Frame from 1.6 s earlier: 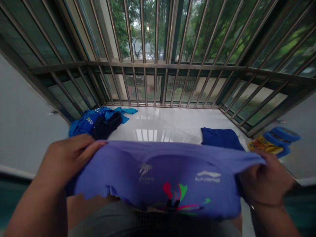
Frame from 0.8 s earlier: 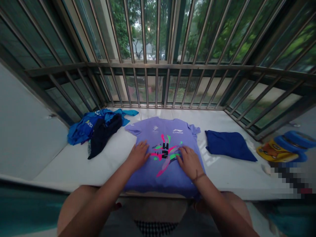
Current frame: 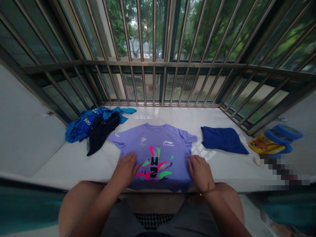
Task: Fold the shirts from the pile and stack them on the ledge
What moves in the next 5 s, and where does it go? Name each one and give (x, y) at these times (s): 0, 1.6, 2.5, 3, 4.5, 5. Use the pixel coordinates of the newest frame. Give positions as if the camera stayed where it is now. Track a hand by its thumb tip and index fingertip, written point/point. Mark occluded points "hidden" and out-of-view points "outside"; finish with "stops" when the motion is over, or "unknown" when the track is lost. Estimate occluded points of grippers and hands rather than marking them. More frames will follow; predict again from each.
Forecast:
purple printed T-shirt: (155, 157) (154, 156) (151, 155) stops
left hand: (138, 163)/(138, 157) (144, 144)/(143, 138) (182, 140)/(182, 135) (183, 142)/(183, 135) (183, 143)/(186, 142) (181, 142)/(186, 140)
right hand: (188, 160)/(186, 157) (199, 137)/(199, 138) (191, 182)/(196, 183) (184, 192)/(183, 193) (192, 144)/(194, 146) (198, 135)/(198, 140)

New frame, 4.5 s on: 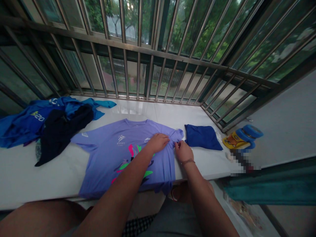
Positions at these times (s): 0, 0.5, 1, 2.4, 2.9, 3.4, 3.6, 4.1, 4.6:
left hand: (168, 142)/(170, 141) (165, 141)/(170, 138) (168, 145)/(170, 140) (161, 135)/(162, 135) (152, 125)/(150, 122) (152, 133)/(148, 127) (148, 144)/(148, 136) (145, 140)/(144, 138) (144, 139)/(145, 139)
right hand: (176, 143)/(177, 145) (183, 133)/(182, 138) (181, 142)/(181, 138) (177, 135)/(177, 136) (167, 159)/(163, 150) (169, 154)/(170, 146) (171, 152)/(169, 150) (176, 148)/(175, 149) (151, 157)/(151, 158)

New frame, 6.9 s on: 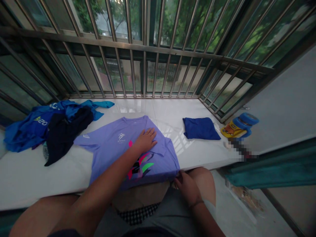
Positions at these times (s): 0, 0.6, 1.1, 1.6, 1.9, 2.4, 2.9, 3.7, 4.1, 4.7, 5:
left hand: (157, 142)/(157, 133) (157, 152)/(158, 141) (155, 148)/(156, 139) (91, 142)/(84, 148) (93, 136)/(94, 140) (103, 152)/(104, 148) (90, 154)/(93, 152) (92, 147)/(98, 145) (108, 130)/(111, 128) (120, 129)/(123, 125) (126, 127)/(126, 121)
right hand: (176, 178)/(176, 176) (183, 189)/(183, 193) (160, 161)/(159, 153) (140, 157)/(142, 145) (140, 157)/(142, 145) (141, 157)/(142, 145) (140, 157)/(142, 145) (131, 150)/(133, 146) (122, 145)/(124, 146) (126, 150)/(129, 148) (127, 151)/(129, 150)

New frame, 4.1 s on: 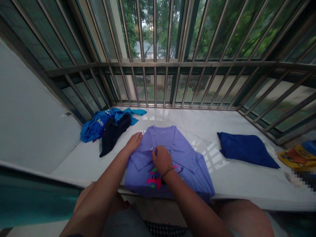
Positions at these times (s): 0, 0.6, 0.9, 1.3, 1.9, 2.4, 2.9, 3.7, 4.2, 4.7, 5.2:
left hand: (142, 135)/(143, 134) (151, 135)/(153, 132) (156, 134)/(156, 128) (158, 133)/(155, 127) (160, 149)/(161, 143) (162, 147)/(164, 142) (180, 142)/(179, 135) (164, 156)/(161, 146) (153, 126)/(151, 126) (155, 129)/(152, 127) (154, 127)/(153, 125)
right hand: (154, 151)/(155, 152) (157, 157)/(159, 156) (157, 158)/(159, 157) (161, 160)/(164, 162) (172, 158)/(172, 158) (172, 165)/(171, 163) (196, 164)/(195, 154) (164, 168)/(165, 155) (179, 130)/(178, 129) (176, 126)/(176, 127) (176, 126)/(175, 126)

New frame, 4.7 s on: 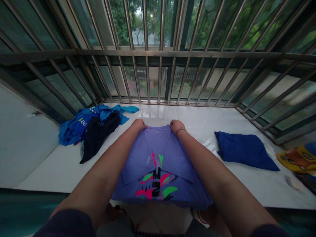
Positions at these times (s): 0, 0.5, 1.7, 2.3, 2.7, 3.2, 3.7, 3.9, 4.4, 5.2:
purple printed T-shirt: (158, 167) (157, 166) (158, 175) (159, 175) (159, 165) (160, 163) (162, 164) (162, 165) (161, 166) (158, 169)
left hand: (147, 128)/(144, 126) (145, 126)/(145, 124) (153, 155)/(148, 146) (136, 150)/(133, 149) (143, 128)/(142, 127) (130, 126)/(130, 128) (129, 134)/(127, 136) (124, 136)/(122, 139) (105, 200)/(108, 205) (109, 203)/(116, 192)
right hand: (170, 125)/(170, 125) (170, 125)/(169, 125) (161, 157)/(165, 146) (182, 151)/(182, 148) (184, 132)/(185, 129) (178, 136)/(179, 128) (132, 208)/(132, 185) (137, 202)/(136, 182) (116, 202)/(115, 198) (121, 199)/(118, 193)

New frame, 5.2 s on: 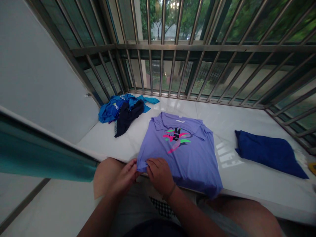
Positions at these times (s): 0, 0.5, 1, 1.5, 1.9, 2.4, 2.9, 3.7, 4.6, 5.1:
left hand: (141, 165)/(142, 161) (137, 170)/(136, 161) (133, 171)/(136, 165) (139, 179)/(146, 174) (139, 175)/(144, 171) (131, 176)/(138, 165) (132, 171)/(136, 165) (134, 170)/(133, 172) (183, 189)/(184, 191) (209, 199)/(210, 194)
right hand: (147, 167)/(144, 162) (150, 169)/(150, 169) (146, 176)/(146, 173) (145, 184)/(150, 176) (146, 173)/(146, 171) (145, 177)/(142, 174) (154, 174)/(149, 170) (152, 188)/(154, 188) (218, 195)/(217, 197) (213, 205)/(212, 208)

